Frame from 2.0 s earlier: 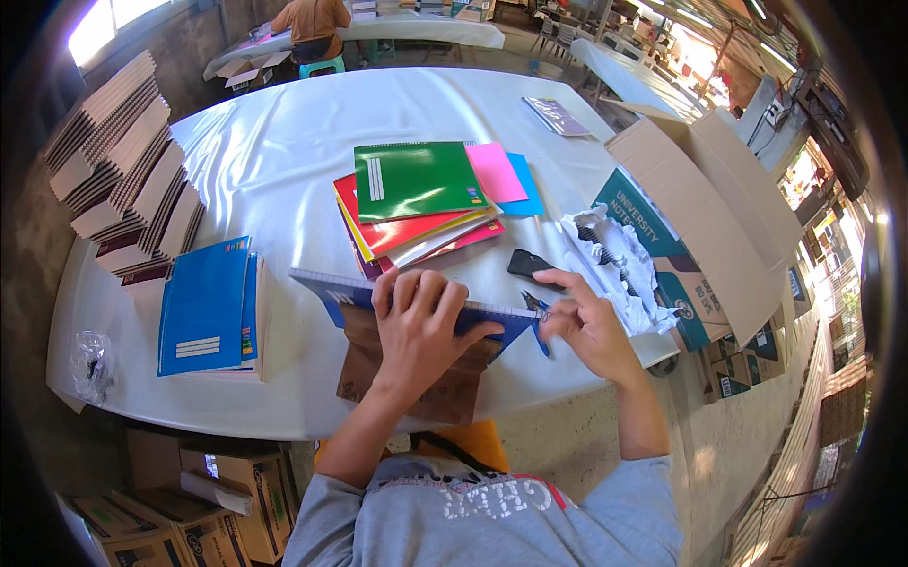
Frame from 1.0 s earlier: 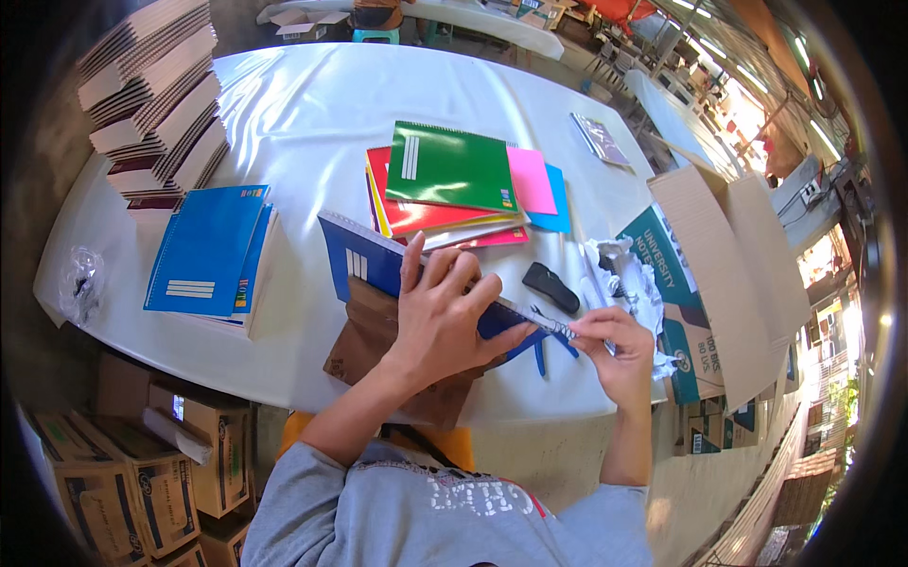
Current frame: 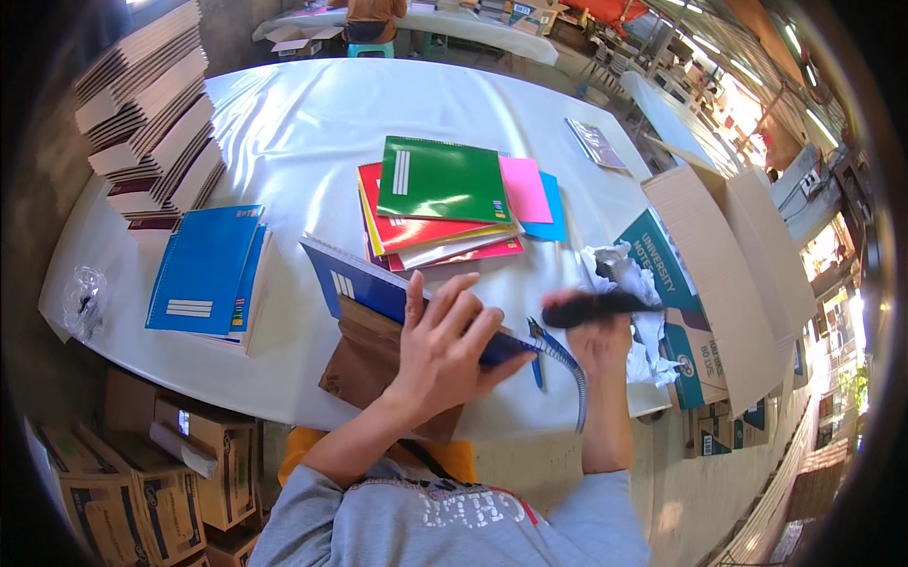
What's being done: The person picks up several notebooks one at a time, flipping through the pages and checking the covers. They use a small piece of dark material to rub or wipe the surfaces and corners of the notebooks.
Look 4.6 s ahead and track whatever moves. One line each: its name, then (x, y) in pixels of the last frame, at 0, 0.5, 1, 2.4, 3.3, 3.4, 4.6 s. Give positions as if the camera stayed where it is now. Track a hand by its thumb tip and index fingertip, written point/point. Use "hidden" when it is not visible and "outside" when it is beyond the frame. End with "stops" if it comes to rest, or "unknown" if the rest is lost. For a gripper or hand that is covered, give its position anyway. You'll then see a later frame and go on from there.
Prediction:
dark blue notebook: (394, 295) (405, 295) (397, 308) (424, 315) (437, 324) (463, 349) (412, 327)
small black rubber piece: (596, 308) (591, 349) (590, 373) (512, 266) (458, 287) (411, 326) (401, 238)
spiral binding coil: (575, 369) (571, 358) (566, 384) (534, 345) (487, 330) (488, 360) (436, 326)
left hand: (524, 357)/(496, 324) (527, 349)/(506, 286) (519, 363)/(498, 304) (453, 323)/(404, 279) (411, 299)/(365, 256) (405, 298)/(361, 257) (338, 279)/(305, 257)
right hand: (600, 321)/(584, 297) (587, 348)/(572, 337) (574, 372)/(558, 365) (497, 284)/(496, 287) (442, 288)/(420, 274) (434, 302)/(403, 297) (431, 246)/(414, 225)

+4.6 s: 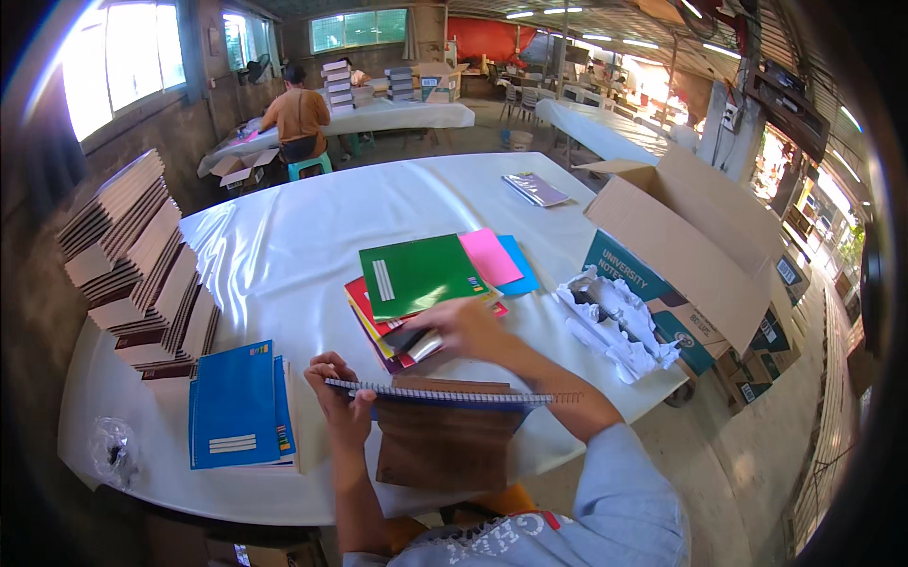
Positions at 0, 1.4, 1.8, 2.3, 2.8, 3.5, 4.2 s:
dark blue notebook: (443, 404) (436, 400) (430, 405) (403, 439) (360, 454) (341, 461) (349, 461)
small black rubber piece: (407, 337) hidden (557, 330) stops
spiral binding coil: (461, 397) (356, 422) (352, 423) (342, 435) (316, 440) (310, 453) (301, 462)
left hand: (371, 385)/(334, 375) (296, 341)/(317, 342) (296, 355)/(309, 350) (287, 371)/(300, 366) (259, 383)/(271, 381) (255, 398)/(266, 400) (243, 420)/(248, 405)
right hand: (432, 335)/(413, 323) (504, 375)/(481, 341) (504, 379)/(479, 358) (507, 421)/(452, 424) (478, 463)/(433, 476) (447, 473)/(417, 467) (451, 432)/(429, 422)

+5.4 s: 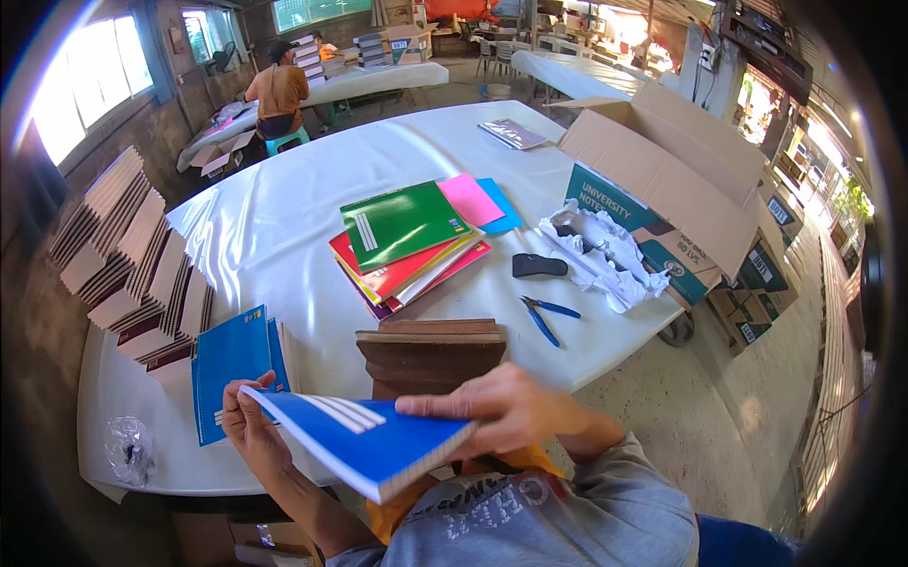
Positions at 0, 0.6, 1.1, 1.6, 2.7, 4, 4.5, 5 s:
dark blue notebook: (366, 437) (376, 111) (398, 228) (418, 227) stops
light blue notebook: (233, 366) (233, 366) (233, 366) (243, 372) (269, 339) (388, 257) (360, 271) (419, 327)
left hand: (242, 387)/(256, 384) (213, 429)/(194, 419) (223, 422)/(203, 422) (225, 388)/(201, 394) (287, 427)/(269, 402) (352, 332)/(334, 320) (358, 344)/(342, 338) (365, 378)/(356, 367)
right hand: (463, 441)/(424, 450) (453, 93)/(403, 65) (430, 266)/(414, 255) (270, 339)/(287, 331) (407, 352)/(414, 307) (483, 301)/(492, 282) (453, 298)/(464, 282) (522, 334)/(516, 290)

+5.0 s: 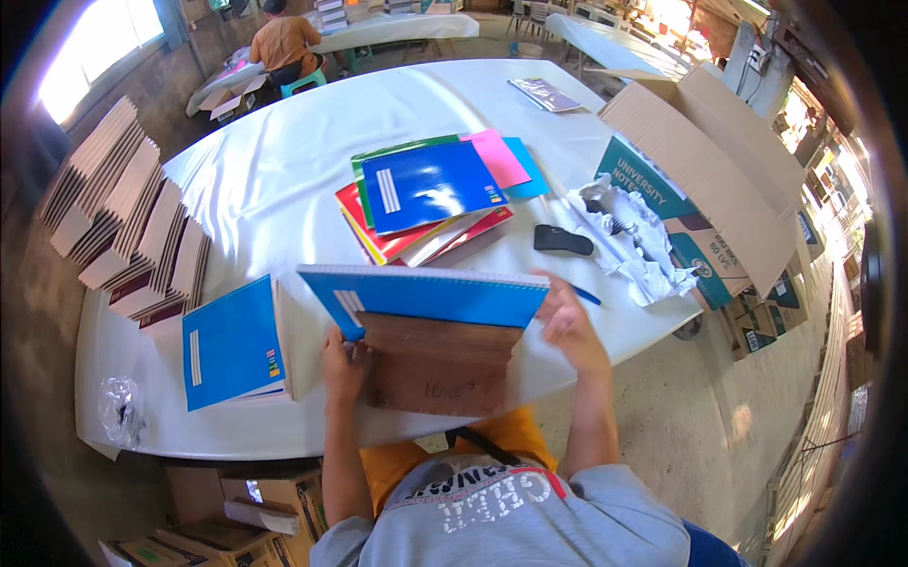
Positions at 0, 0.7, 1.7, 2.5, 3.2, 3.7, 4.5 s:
light blue notebook: (426, 298) (397, 295) (419, 294) (423, 292) (377, 302) stops
small black rubber piece: (563, 240) (563, 240) (563, 240) (563, 240) (563, 240) (552, 238) (590, 319)
spiral binding coil: hidden hidden (580, 278) (583, 273) (598, 302) (590, 312) (540, 317)
left hand: (363, 344)/(354, 332) (546, 307)/(500, 296) (542, 302)/(521, 274) (530, 295)/(521, 225) (511, 310)/(475, 275) (515, 321)/(476, 295) (525, 323)/(478, 308)
right hand: (541, 321)/(539, 269) (623, 210)/(619, 200) (568, 286)/(570, 268) (559, 285)/(559, 263) (572, 295)/(563, 275) (560, 254)/(546, 243) (598, 307)/(585, 303)

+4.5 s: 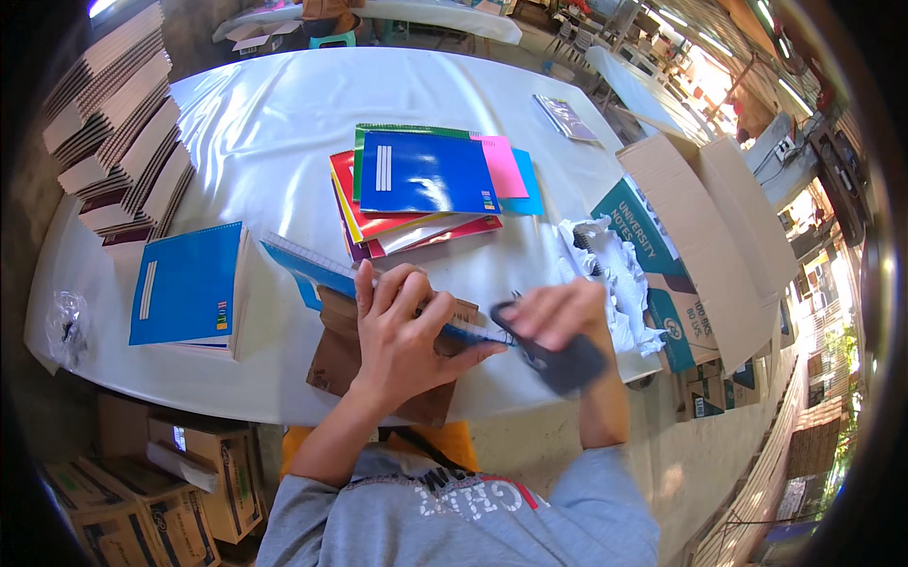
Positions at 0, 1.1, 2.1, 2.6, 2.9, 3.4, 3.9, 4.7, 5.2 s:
light blue notebook: (338, 281) (333, 279) (392, 316) (372, 316) (371, 297) (358, 294) (372, 297) (358, 281) (283, 131)
small black rubber piece: (553, 350) (495, 293) (505, 277) (461, 293) (399, 237) (372, 236) (342, 220) (542, 265) (551, 271)
brown wooden stand: (380, 360) (380, 360) (380, 360) (380, 360) (380, 360) (380, 360) (380, 360) (380, 360) (397, 343)
spiral binding coil: (508, 339) (555, 351) (520, 333) (475, 325) (444, 283) (418, 274) (408, 277) (402, 259) (191, 105)
left hand: (490, 340)/(445, 314) (484, 342)/(437, 259) (413, 299)/(366, 253) (386, 283)/(330, 247) (379, 277)/(324, 229) (366, 274)/(287, 203) (368, 280)/(288, 232) (299, 202)/(272, 223) (159, 168)/(194, 148)
right hand: (569, 344)/(557, 337) (504, 311)/(495, 302) (457, 267)/(447, 260) (442, 262)/(433, 250) (416, 250)/(392, 236) (393, 238)/(365, 223) (357, 232)/(323, 218) (534, 274)/(539, 243) (451, 336)/(453, 286)

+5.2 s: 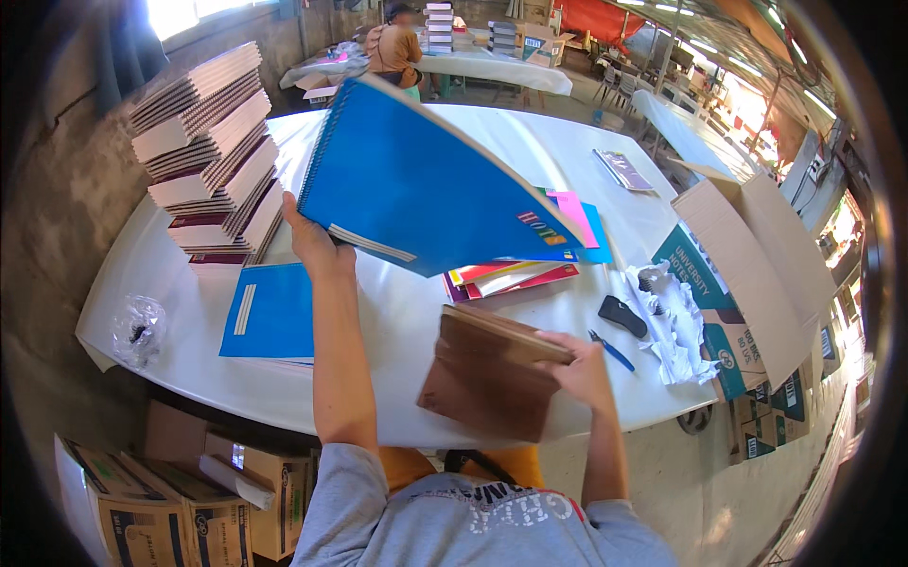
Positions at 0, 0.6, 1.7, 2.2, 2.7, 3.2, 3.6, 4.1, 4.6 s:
light blue notebook: (418, 181) (454, 356) (492, 335) (464, 343) (542, 121) (513, 211) (517, 220) stops
light blue notebook: (274, 310) (274, 310) (274, 310) (274, 310) (274, 310) (274, 310) (281, 312) (300, 305) (282, 307)
brown wooden stand: (494, 373) (522, 369) stops
spiral binding coil: (321, 145) (363, 355) (416, 315) (389, 335) hidden hidden hidden hidden hidden
left hand: (288, 196)/(318, 185) (346, 230)/(372, 234) (386, 248)/(387, 230) (343, 259)/(344, 261) (206, 301)/(209, 289) (240, 340)/(220, 335) (259, 331)/(243, 319) (275, 329)/(258, 319) (267, 322)/(237, 308)
right hand: (542, 367)/(546, 323) (522, 306)/(508, 292) (560, 347)/(567, 313) (545, 346)/(541, 301) (580, 133)/(575, 103) (490, 256)/(484, 243) (358, 292)/(363, 304) (376, 286)/(370, 295) (365, 300)/(365, 283)

